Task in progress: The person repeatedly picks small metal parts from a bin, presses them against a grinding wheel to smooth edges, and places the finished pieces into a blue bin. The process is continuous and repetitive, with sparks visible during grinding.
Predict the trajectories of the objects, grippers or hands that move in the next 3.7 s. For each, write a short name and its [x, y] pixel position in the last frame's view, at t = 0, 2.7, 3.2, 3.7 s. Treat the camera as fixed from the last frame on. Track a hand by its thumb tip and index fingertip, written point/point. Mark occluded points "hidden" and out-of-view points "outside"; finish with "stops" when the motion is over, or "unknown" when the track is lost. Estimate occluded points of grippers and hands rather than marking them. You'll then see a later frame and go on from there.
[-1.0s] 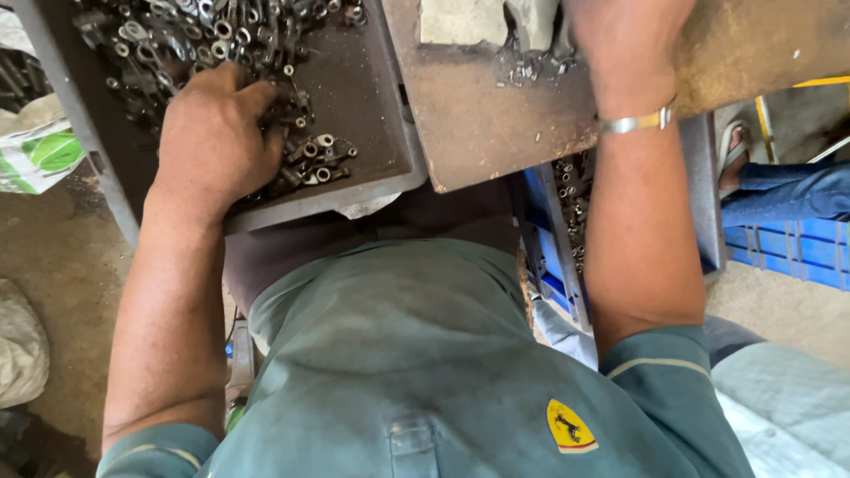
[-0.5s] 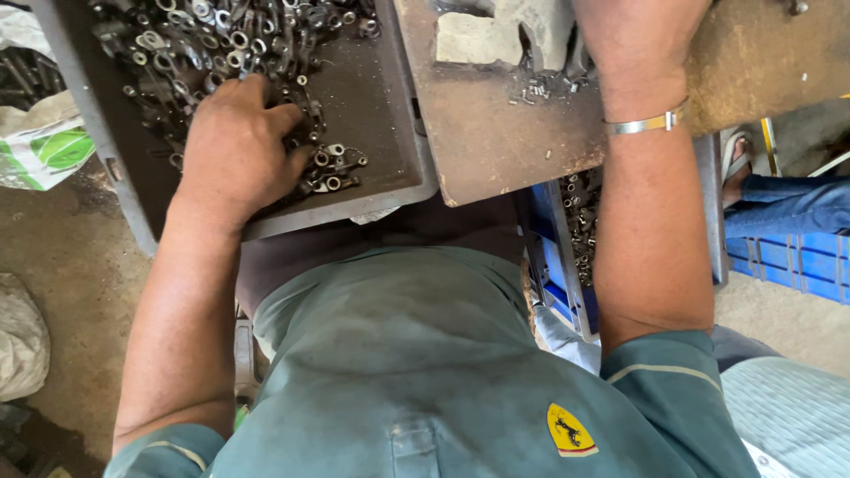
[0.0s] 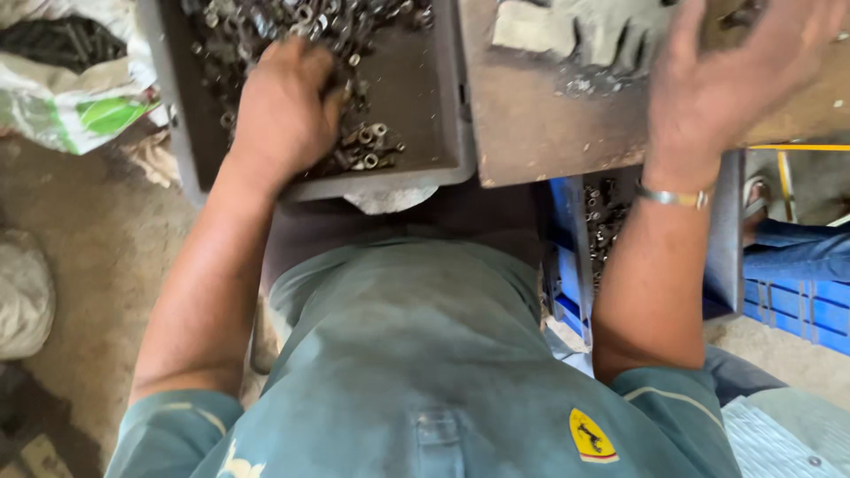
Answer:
left hand: [343, 93]/[338, 75] [404, 130]/[384, 106] [388, 140]/[377, 118] [398, 122]/[391, 97]

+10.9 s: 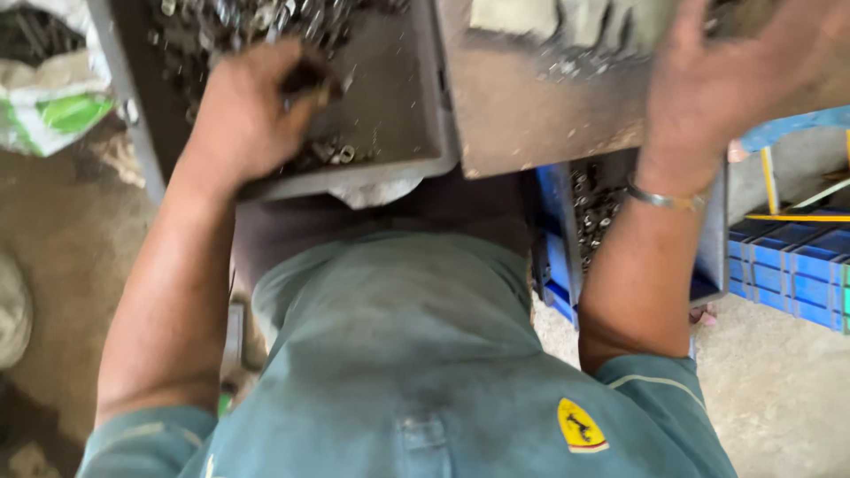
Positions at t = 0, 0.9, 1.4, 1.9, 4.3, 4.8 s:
handful of small metal parts: [308, 82] hidden hidden [356, 104] hidden hidden
left hand: [324, 99]/[323, 66] [300, 89]/[289, 82] [295, 84]/[291, 74] [376, 119]/[361, 85] [321, 85]/[294, 61] [283, 81]/[276, 67]

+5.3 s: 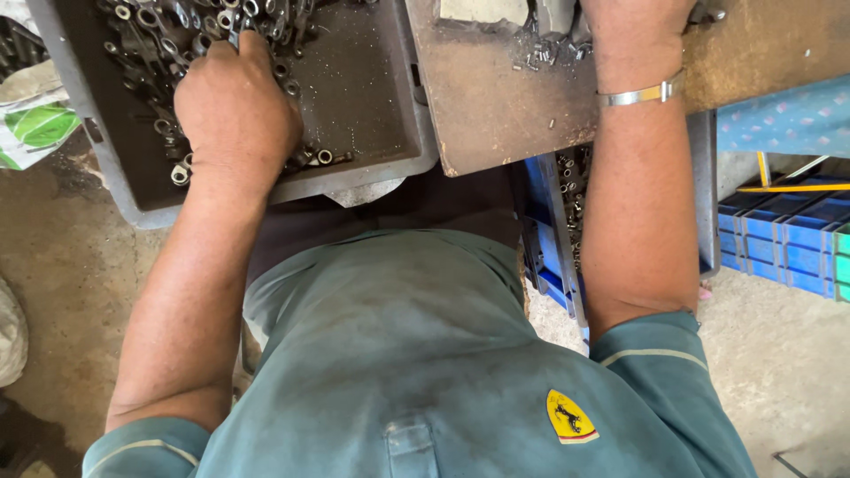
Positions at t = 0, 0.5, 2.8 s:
left hand: [259, 87]/[249, 63] [348, 96]/[339, 70] unknown

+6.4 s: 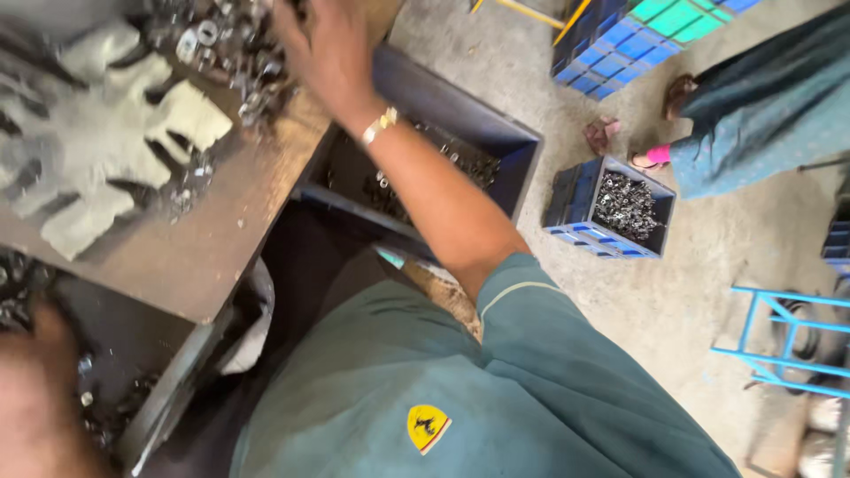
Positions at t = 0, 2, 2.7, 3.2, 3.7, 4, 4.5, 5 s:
handful of small metal parts: hidden hidden [97, 313] [132, 298] hidden hidden hidden hidden
small metal lever part: hidden [246, 103] [171, 173] hidden hidden hidden hidden hidden
left hand: [45, 316]/[22, 350] [41, 279]/outside [128, 293]/[90, 290] [145, 287]/[107, 287] [145, 285]/[108, 288] [150, 277]/[134, 290] [128, 279]/[114, 277] outside
right hand: [271, 7]/outside [229, 115]/[232, 82] [138, 196]/[134, 161] unknown

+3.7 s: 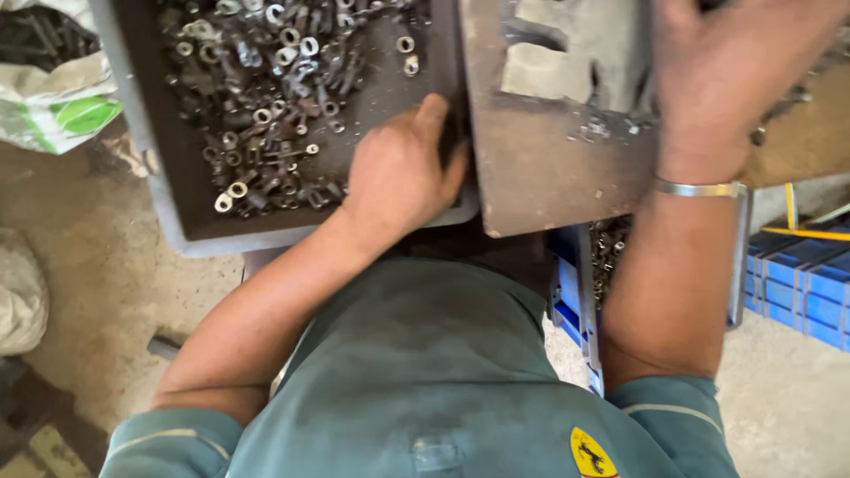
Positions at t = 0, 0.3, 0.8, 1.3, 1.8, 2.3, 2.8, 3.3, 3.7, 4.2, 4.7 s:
blue stool with cardboard seat: [546, 338] [546, 338] [546, 338] [546, 338] [299, 415] [296, 433] [276, 388] [271, 377] [254, 367] [259, 420] [264, 398]
left hand: [460, 148]/[440, 122] [468, 146]/[447, 139] [462, 134]/[456, 120] [269, 326]/[247, 313] [312, 341]/[295, 301] [306, 318]/[304, 312] [323, 299]/[327, 296] [332, 305]/[338, 304] [320, 291]/[326, 291] [305, 297]/[311, 298] [161, 221]/[149, 213]

